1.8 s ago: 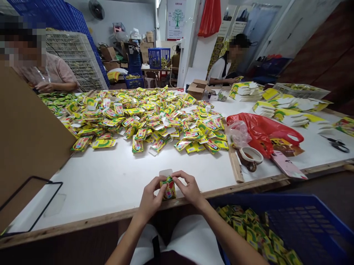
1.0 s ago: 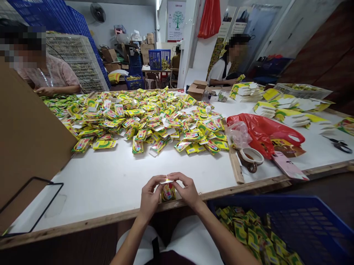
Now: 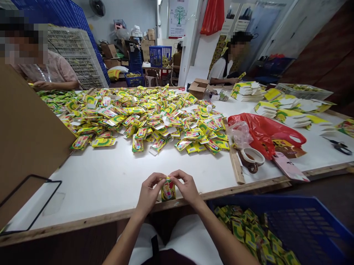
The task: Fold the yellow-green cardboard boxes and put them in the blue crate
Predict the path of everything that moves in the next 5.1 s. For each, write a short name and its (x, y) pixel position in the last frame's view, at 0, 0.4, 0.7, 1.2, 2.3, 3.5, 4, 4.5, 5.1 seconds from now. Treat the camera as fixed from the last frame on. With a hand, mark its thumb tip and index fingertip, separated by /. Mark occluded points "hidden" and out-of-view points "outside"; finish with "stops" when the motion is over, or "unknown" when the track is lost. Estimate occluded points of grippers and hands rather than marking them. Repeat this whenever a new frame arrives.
yellow-green cardboard box: (168, 190) (168, 190) (167, 188) (169, 182) (166, 186) (161, 187) (164, 191) hidden hidden
left hand: (166, 181)/(167, 179) (165, 181)/(167, 180) (167, 187)/(167, 179) (170, 185)/(167, 175) (164, 186)/(162, 180) (160, 185)/(155, 178) (162, 186)/(162, 181) (162, 183)/(165, 184) (169, 186)/(170, 188)
right hand: (171, 178)/(169, 179) (171, 182)/(169, 179) (170, 185)/(167, 177) (170, 180)/(171, 173) (169, 180)/(166, 179) (166, 182)/(158, 179) (167, 186)/(162, 182) (223, 166)/(221, 160) (188, 143)/(191, 137)

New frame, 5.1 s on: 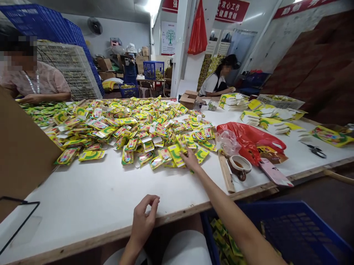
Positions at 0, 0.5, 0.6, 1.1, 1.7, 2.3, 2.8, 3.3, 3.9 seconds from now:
yellow-green cardboard box: hidden hidden hidden (145, 191) (151, 191) (151, 212) (154, 206) (153, 206) (181, 205)
yellow-green cardboard box: (177, 155) (141, 189) (140, 189) (136, 192) (131, 197) (131, 197) (131, 197) (131, 197) (138, 195)
left hand: (159, 201)/(161, 203) (147, 197)/(148, 193) (147, 197)/(147, 194) (146, 199)/(142, 191) (149, 200)/(143, 188) (142, 224)/(141, 220) (150, 198)/(152, 192) (151, 192)/(153, 190) (142, 194)/(139, 185)
right hand: (180, 154)/(182, 148) (156, 184)/(154, 171) (153, 184)/(151, 173) (152, 209)/(148, 197) (158, 197)/(158, 182) (163, 216)/(161, 210) (159, 195)/(156, 190) (155, 189)/(154, 191) (184, 191)/(181, 190)

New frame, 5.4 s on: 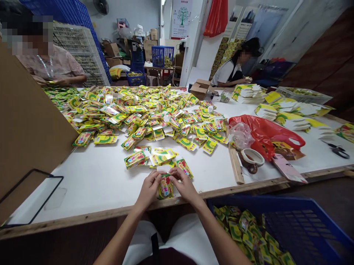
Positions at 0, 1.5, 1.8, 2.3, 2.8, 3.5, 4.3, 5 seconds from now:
yellow-green cardboard box: (165, 187) (239, 213) hidden hidden hidden hidden hidden hidden
yellow-green cardboard box: (134, 159) (138, 157) (144, 170) (161, 187) (160, 188) (184, 186) hidden hidden
yellow-green cardboard box: (185, 169) (185, 169) (185, 169) (185, 169) (185, 169) (185, 169) (167, 182) (167, 187)
left hand: (163, 175)/(168, 174) (145, 163)/(140, 152) (152, 172)/(144, 159) (159, 184)/(160, 175) (160, 179)/(161, 178) (156, 181)/(156, 173) (163, 182)/(162, 170) (166, 179)/(166, 177)
right hand: (170, 176)/(169, 174) (225, 188)/(226, 191) (178, 185)/(179, 182) (166, 178)/(166, 176) (163, 178)/(160, 178) (189, 177)/(185, 177) (174, 182)/(172, 171) (169, 177)/(167, 176)

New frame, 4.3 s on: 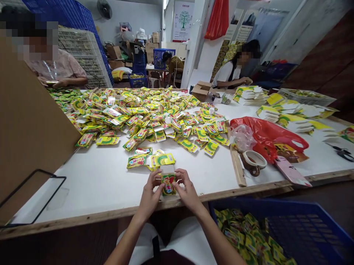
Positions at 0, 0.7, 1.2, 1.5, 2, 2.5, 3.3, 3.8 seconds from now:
yellow-green cardboard box: (168, 183) (169, 189) (169, 188) (171, 187) (182, 190) hidden hidden hidden
yellow-green cardboard box: (169, 167) (169, 167) (169, 167) (169, 167) (169, 167) (172, 172) (172, 187) (170, 188)
left hand: (165, 184)/(163, 172) (167, 180)/(168, 179) (166, 177)/(167, 176) (166, 178)/(169, 178) (165, 181)/(166, 174) (168, 176)/(170, 173) (169, 185)/(168, 175) (166, 183)/(165, 177)
right hand: (175, 183)/(174, 173) (171, 178)/(168, 177) (170, 174)/(170, 177) (170, 177)/(170, 179) (187, 182)/(185, 183) (183, 187)/(178, 179) (178, 183)/(175, 177) (173, 180)/(171, 177)

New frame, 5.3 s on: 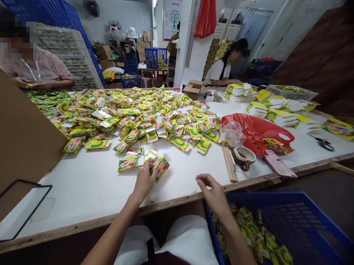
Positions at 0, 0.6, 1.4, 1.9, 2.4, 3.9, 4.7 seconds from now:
yellow-green cardboard box: (160, 169) (164, 187) (153, 191) (171, 189) hidden hidden hidden
yellow-green cardboard box: (150, 157) (150, 157) (150, 157) (150, 157) (148, 158) (155, 191) (155, 191)
left hand: (158, 169)/(157, 163) (162, 186)/(161, 171) (156, 177)/(157, 176) (152, 177)/(154, 170) (149, 164)/(146, 156) (152, 180)/(155, 178) (152, 186)/(154, 181)
right hand: (198, 180)/(197, 178) (170, 178)/(166, 179) (160, 175)/(158, 176) (181, 177)/(178, 178) (179, 182)/(178, 184) (158, 178)/(156, 178) (159, 181)/(157, 180)

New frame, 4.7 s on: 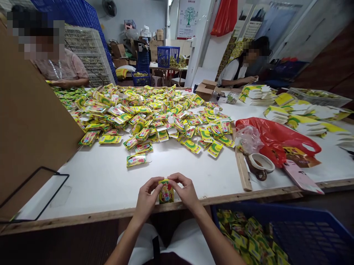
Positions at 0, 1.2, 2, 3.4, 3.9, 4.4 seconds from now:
yellow-green cardboard box: (136, 160) (136, 160) (136, 160) (160, 192) stops
left hand: (163, 185)/(164, 180) (165, 187)/(166, 183) (166, 189)/(168, 182) (159, 179)/(162, 178) (160, 179)/(162, 178) (159, 183)/(162, 179)
right hand: (170, 181)/(168, 180) (172, 184)/(173, 185) (170, 185)/(167, 183) (167, 179)/(163, 178) (166, 177)/(163, 178) (166, 182)/(163, 181)

